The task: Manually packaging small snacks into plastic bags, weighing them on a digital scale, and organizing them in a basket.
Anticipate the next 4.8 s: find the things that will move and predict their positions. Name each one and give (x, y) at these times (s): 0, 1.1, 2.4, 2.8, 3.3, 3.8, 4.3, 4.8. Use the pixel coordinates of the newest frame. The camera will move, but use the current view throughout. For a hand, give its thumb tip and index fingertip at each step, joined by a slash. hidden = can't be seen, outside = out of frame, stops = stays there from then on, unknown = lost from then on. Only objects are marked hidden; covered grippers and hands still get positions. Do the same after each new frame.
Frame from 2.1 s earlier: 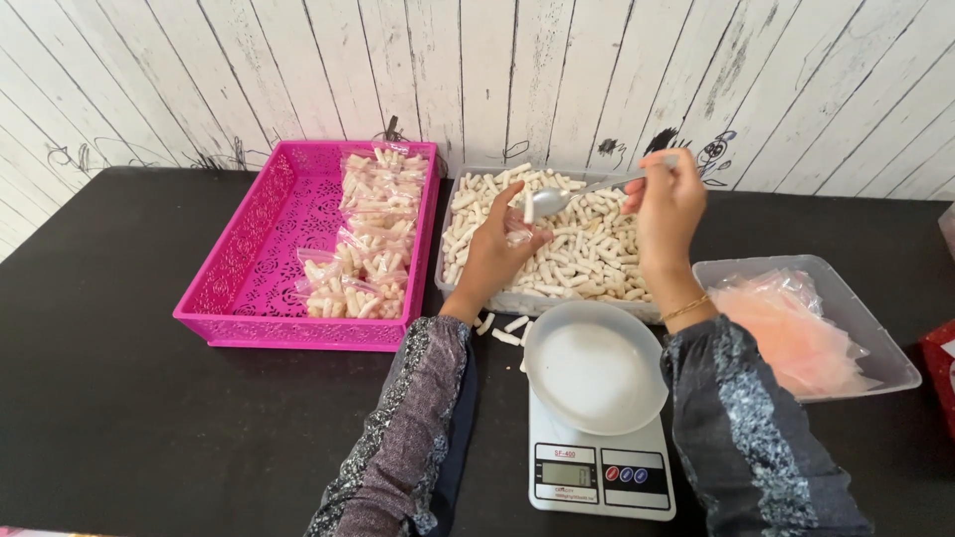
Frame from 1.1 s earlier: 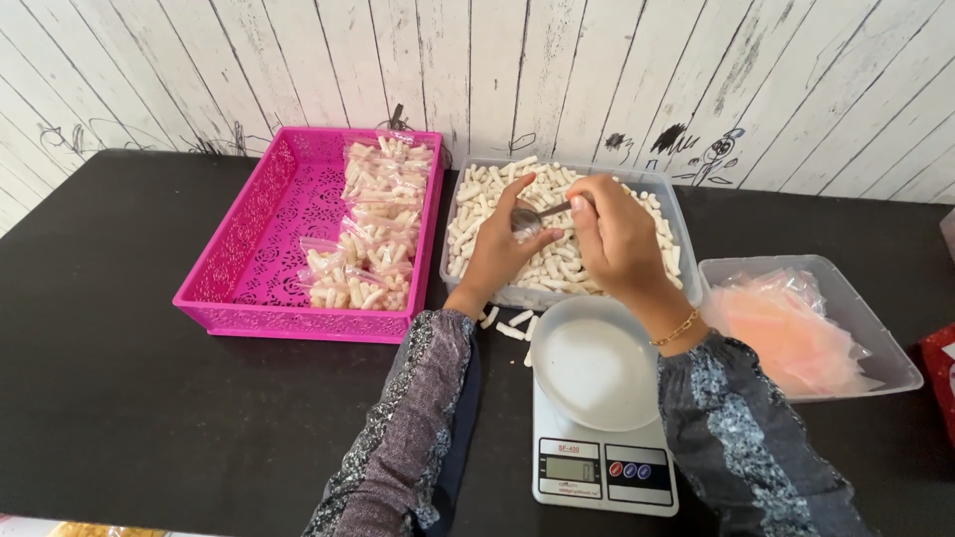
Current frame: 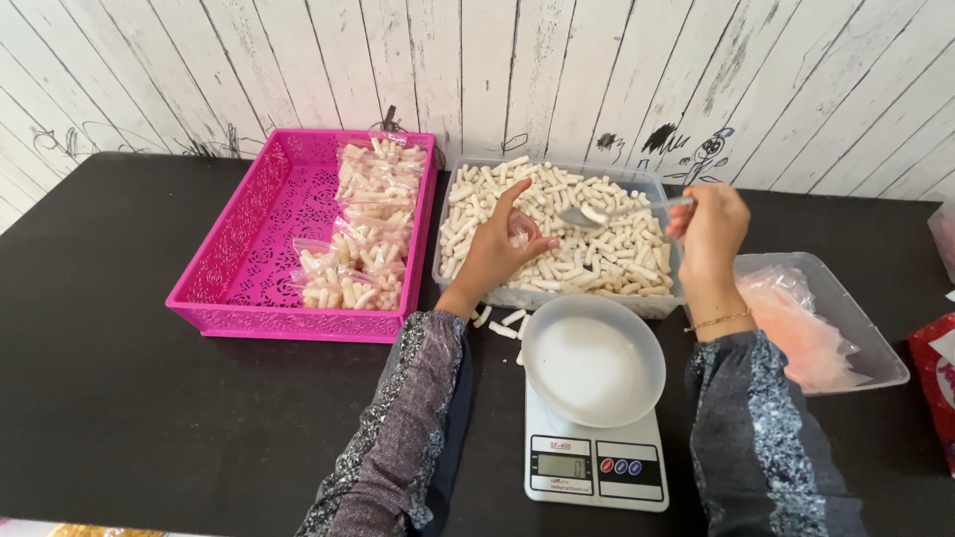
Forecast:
metal spoon: (615, 212) (626, 192) (617, 220) (568, 197) (561, 211) (666, 261) (656, 272) (651, 276)
small clear zip bag of snack sticks: (521, 236) (525, 238) (520, 236) (522, 240) (518, 237) (531, 262) (592, 345) (586, 378)
left hand: (559, 247)/(529, 183) (561, 252)/(535, 181) (559, 254)/(535, 186) (565, 252)/(536, 177) (561, 252)/(537, 184) (546, 230)/(571, 217) (607, 319)/(609, 303) (582, 322)/(580, 320)
right hand: (695, 191)/(687, 194) (682, 157)/(678, 171) (681, 195)/(678, 196) (617, 163)/(605, 167) (601, 198)/(591, 196) (743, 259)/(729, 260) (729, 264)/(713, 266) (723, 266)/(708, 269)

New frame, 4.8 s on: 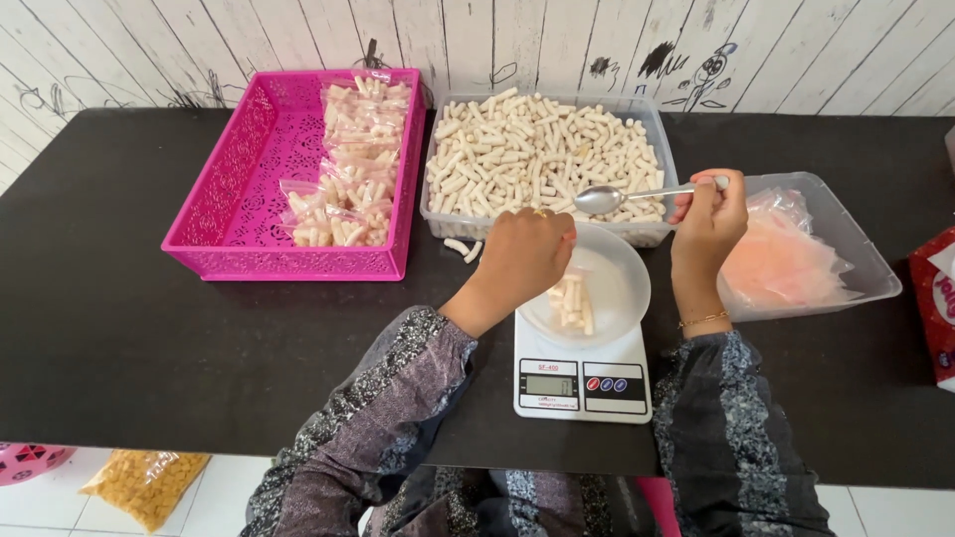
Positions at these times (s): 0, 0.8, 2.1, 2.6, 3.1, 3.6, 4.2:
metal spoon: (634, 195) (631, 153) (612, 179) (598, 184) (623, 164) (628, 160) (667, 150)
small clear zip bag of snack sticks: (570, 298) (569, 298) (553, 272) (565, 309) (551, 279) (584, 315) (584, 243)
left hand: (565, 244)/(563, 243) (559, 251)/(567, 245) (558, 260)/(562, 254) (570, 287)/(580, 291) (555, 251)/(571, 251) (575, 337)/(606, 286) (611, 258)/(611, 230)
right hand: (707, 180)/(692, 184) (704, 129)/(689, 134) (664, 149)/(653, 158) (665, 162)/(655, 166) (706, 133)/(694, 138) (714, 129)/(700, 134) (769, 113)/(757, 120)

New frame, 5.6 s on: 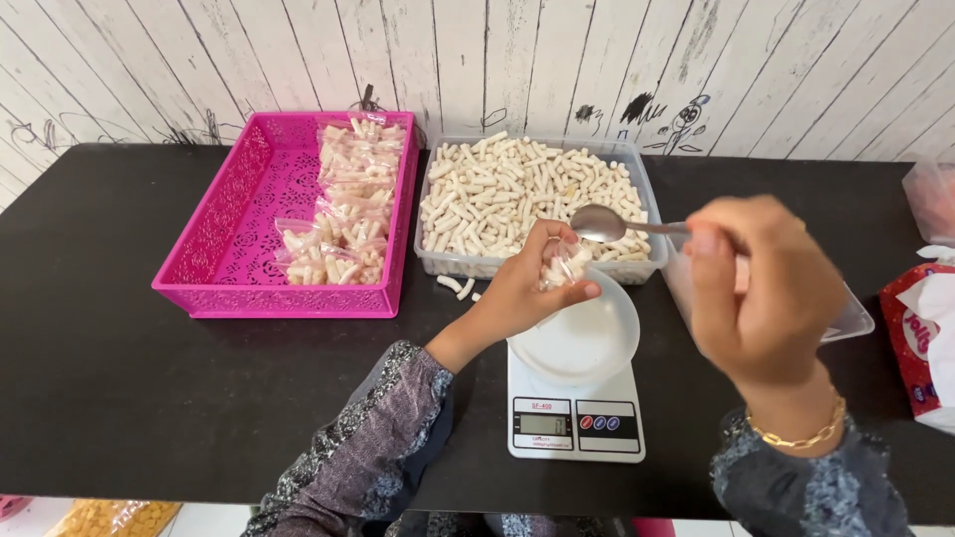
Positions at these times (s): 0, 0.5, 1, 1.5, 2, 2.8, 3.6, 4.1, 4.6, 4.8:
metal spoon: (634, 227) (590, 280) (605, 302) (657, 196) (611, 205) (595, 219) (573, 238) stops
small clear zip bag of snack sticks: (563, 268) (556, 268) (548, 267) (564, 264) (565, 303) (556, 312) (559, 326) (561, 327) (555, 325) (558, 284)
left hand: (594, 290)/(572, 245) (589, 281)/(565, 241) (583, 283)/(564, 243) (576, 262)/(577, 256) (567, 307)/(566, 261) (546, 290)/(548, 282) (542, 276)/(537, 272) (538, 302)/(532, 292) (533, 299)/(536, 287) (542, 277)/(545, 275)
right hand: (717, 229)/(698, 219) (629, 336)/(615, 328) (640, 383)/(642, 386) (741, 201)/(728, 199) (666, 185)/(654, 193) (644, 194)/(635, 202) (600, 244)/(603, 247) (561, 302)/(541, 290) (552, 300)/(559, 295) (571, 283)/(578, 276)

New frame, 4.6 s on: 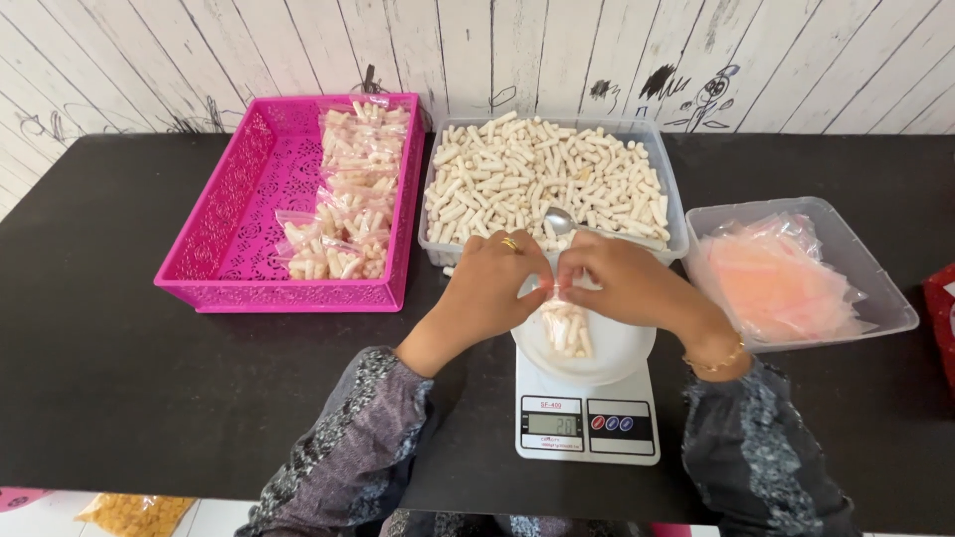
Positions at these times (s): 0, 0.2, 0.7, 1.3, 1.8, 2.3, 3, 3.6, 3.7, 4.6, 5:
small clear zip bag of snack sticks: (564, 324) (566, 283) (591, 265) (555, 252) (524, 283) (336, 215) (336, 255) (350, 262) stops
small empty clear zip bag: hidden hidden hidden hidden hidden hidden hidden hidden hidden (777, 256) (742, 194)
left hand: (541, 296)/(544, 282) (549, 276)/(553, 273) (589, 246)/(578, 240) (550, 219)/(556, 202) (539, 253)/(548, 208) (283, 223)/(289, 201) (305, 228)/(291, 213) (301, 223)/(265, 191) (292, 213)/(255, 186) (500, 131)/(504, 97) (520, 215)/(534, 201)
right hand: (561, 297)/(568, 292) (581, 281)/(588, 274) (628, 257)/(638, 241) (591, 234)/(609, 207) (537, 268)/(539, 224) (340, 185)/(334, 168) (371, 266)/(366, 258) (667, 206)/(664, 186) (748, 224)/(742, 232) (797, 244)/(789, 244) (771, 207)/(783, 188)

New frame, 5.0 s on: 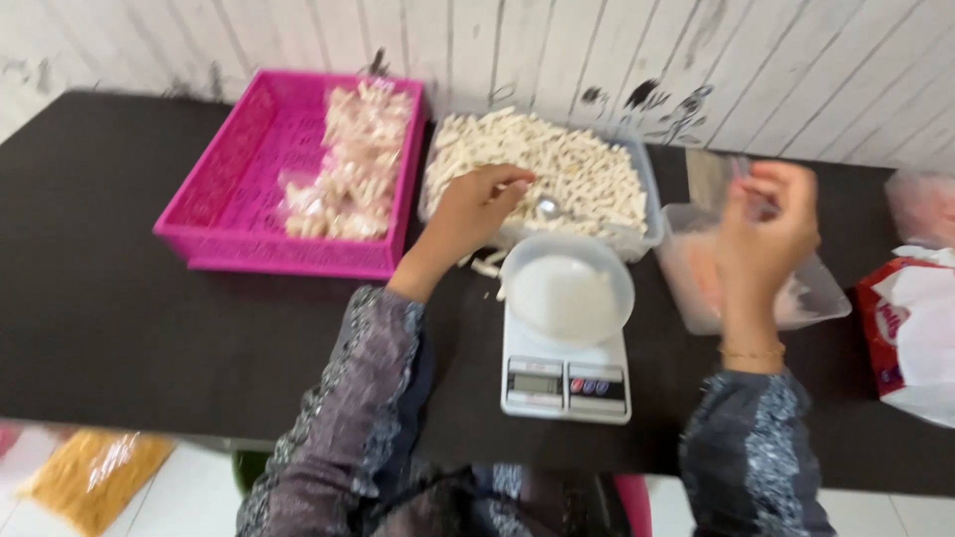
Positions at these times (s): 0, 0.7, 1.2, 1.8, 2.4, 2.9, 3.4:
metal spoon: (576, 215) (576, 215) (576, 215) (576, 215) (576, 215) (578, 217) (593, 204)
small empty clear zip bag: (716, 182) (552, 227) (510, 269) (504, 290) (528, 257) (491, 223) (483, 229)
left hand: (526, 185)/(537, 176) (530, 260)/(523, 252) (494, 264)/(488, 276) (535, 317)/(509, 261) (549, 283)/(518, 238) (510, 244)/(482, 202) (505, 240)/(474, 210)
right hand: (739, 194)/(750, 177) (518, 256)/(525, 261) (518, 263)/(534, 261) (520, 281)/(515, 277) (568, 221)/(563, 218) (603, 223)/(604, 232) (626, 188)/(617, 191)

